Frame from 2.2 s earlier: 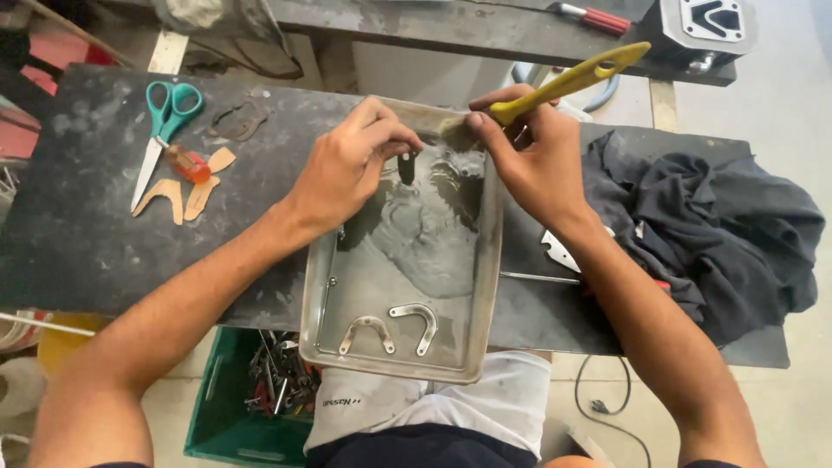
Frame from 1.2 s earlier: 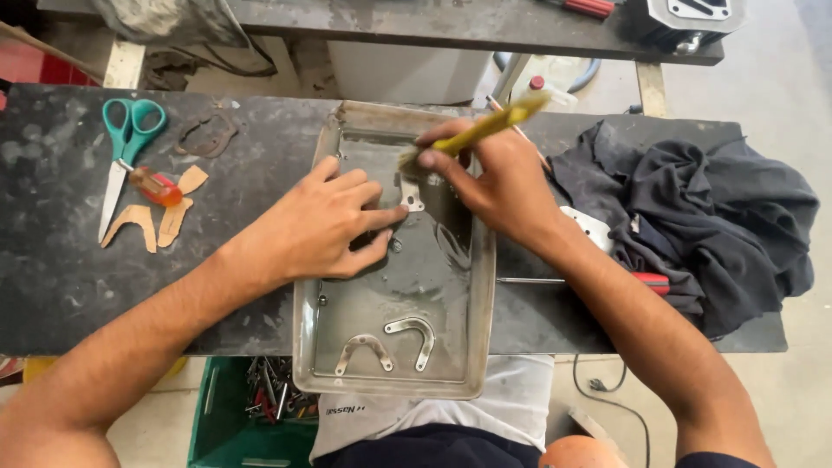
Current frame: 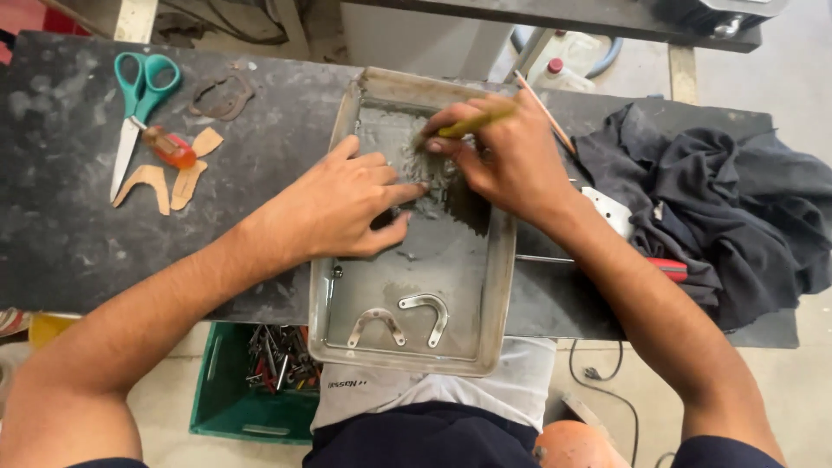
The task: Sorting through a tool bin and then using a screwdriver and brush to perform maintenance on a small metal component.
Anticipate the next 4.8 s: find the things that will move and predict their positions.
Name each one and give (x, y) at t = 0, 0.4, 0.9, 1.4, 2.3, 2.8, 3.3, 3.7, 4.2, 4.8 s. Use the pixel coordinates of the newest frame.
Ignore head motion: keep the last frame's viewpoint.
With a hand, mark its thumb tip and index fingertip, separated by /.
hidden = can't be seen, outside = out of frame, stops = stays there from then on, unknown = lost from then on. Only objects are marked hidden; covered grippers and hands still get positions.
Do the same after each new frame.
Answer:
yellow-handled paintbrush: (462, 127) (485, 114) (467, 112) (476, 124) (486, 108) (514, 70) (498, 84) (503, 79) (500, 96) (492, 96)
flat metal reed plate: (426, 160) (422, 161) (412, 161) (411, 162) (421, 162) (437, 123) (447, 117) (439, 114) (453, 120) (445, 162)
left hand: (403, 217)/(411, 192) (403, 215)/(418, 184) (402, 216)/(414, 184) (401, 217)/(416, 190) (415, 180)/(400, 149) (393, 111)/(406, 103) (405, 109)/(413, 99) (380, 92)/(386, 99) (397, 126)/(405, 115) (363, 163)/(392, 160)
right hand: (423, 152)/(425, 139) (450, 145)/(445, 135) (432, 149)/(430, 142) (457, 148)/(447, 142) (454, 124)/(464, 108) (470, 95)/(462, 90) (453, 123)/(452, 104) stops

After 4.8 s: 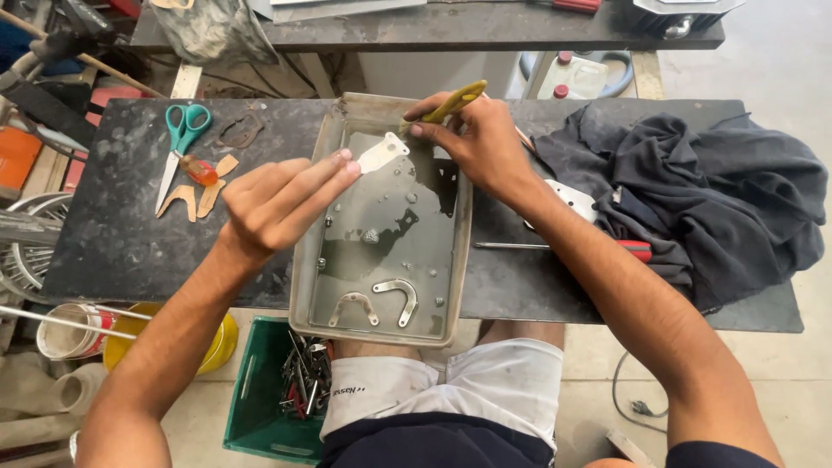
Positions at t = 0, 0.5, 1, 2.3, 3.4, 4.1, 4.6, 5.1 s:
yellow-handled paintbrush: (445, 109) (443, 112) (445, 114) (448, 110) (443, 119) (438, 127) (437, 129) (445, 127)
flat metal reed plate: (382, 153) (337, 126) (315, 130) (129, 130) (103, 160) stops
U-shaped metal piece: (354, 300) (354, 300) (354, 300) (354, 300) (354, 300) (368, 283) (380, 265) (369, 240)
left hand: (335, 167)/(353, 162) (301, 125)/(303, 128) (286, 130)/(283, 139) (94, 139)/(96, 151) (308, 255)/(314, 240) (364, 270)/(367, 228) (389, 248)/(384, 209) (375, 248)/(374, 224)

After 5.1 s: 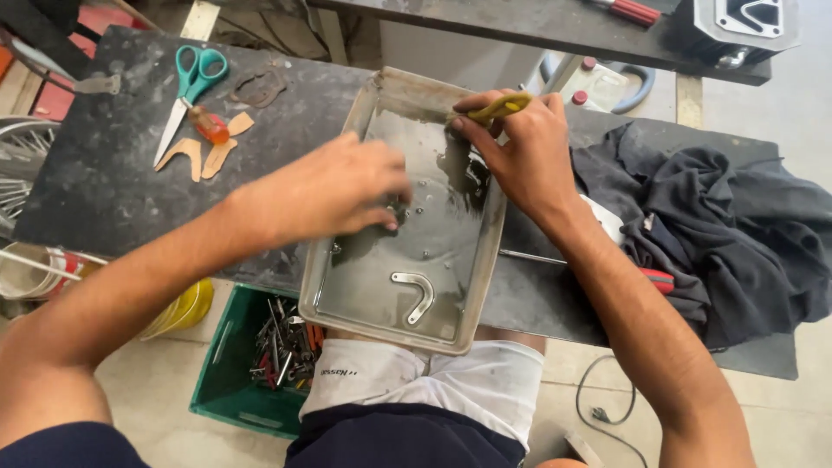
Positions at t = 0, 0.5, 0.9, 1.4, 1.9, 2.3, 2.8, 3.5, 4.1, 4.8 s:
yellow-handled paintbrush: (489, 113) (487, 115) (499, 104) (458, 108) (455, 100) (459, 97) (447, 107) (444, 115) (460, 97) (450, 114)
U-shaped metal piece: (389, 218) (412, 178) (430, 148) (428, 147) (426, 147) (421, 149) (415, 150) (418, 152) (420, 154) (419, 159)
left hand: (392, 228)/(395, 203) (418, 310)/(417, 224) (430, 239)/(424, 157) (428, 239)/(423, 157) (427, 246)/(422, 158) (427, 252)/(421, 160) (427, 253)/(419, 164) (423, 258)/(422, 175) stops
right hand: (456, 123)/(456, 109) (451, 122)/(454, 112) (456, 113)/(461, 97) (431, 134)/(432, 118) (430, 124)/(430, 111) (432, 123)/(435, 111) (426, 129)/(421, 114) (414, 132)/(415, 118) stops

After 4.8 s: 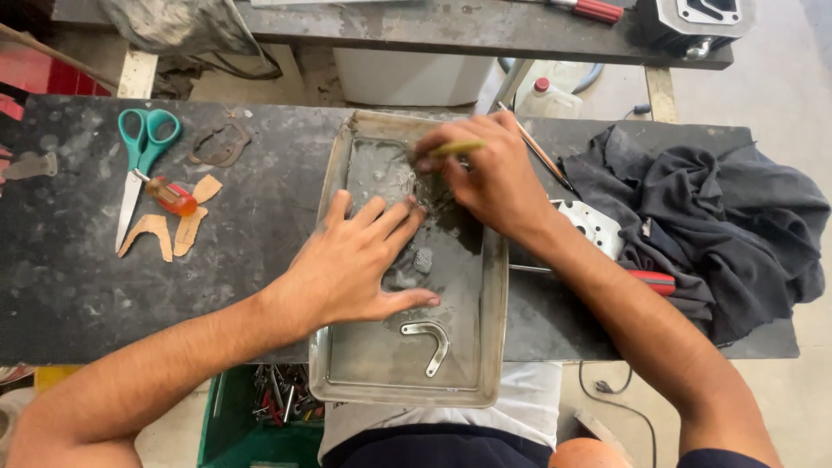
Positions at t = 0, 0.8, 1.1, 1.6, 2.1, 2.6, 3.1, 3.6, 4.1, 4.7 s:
yellow-handled paintbrush: (446, 151) (452, 139) (458, 144) (453, 144) (470, 143) (474, 146) (456, 162) (469, 152) (481, 119) (464, 128)
left hand: (437, 300)/(419, 209) (438, 300)/(418, 211) (440, 301)/(420, 210) (437, 300)/(417, 211) (439, 300)/(417, 212) (438, 301)/(417, 211) (438, 299)/(418, 212) (438, 298)/(417, 213) (398, 202)/(396, 175) (405, 187)/(399, 183)
right hand: (415, 172)/(412, 159) (413, 173)/(414, 157) (434, 176)/(435, 163) (419, 183)/(421, 168) (437, 187)/(438, 170) (441, 188)/(439, 171) (433, 190)/(434, 175) (441, 195)/(446, 179) (446, 145)/(448, 130) (436, 149)/(441, 133)

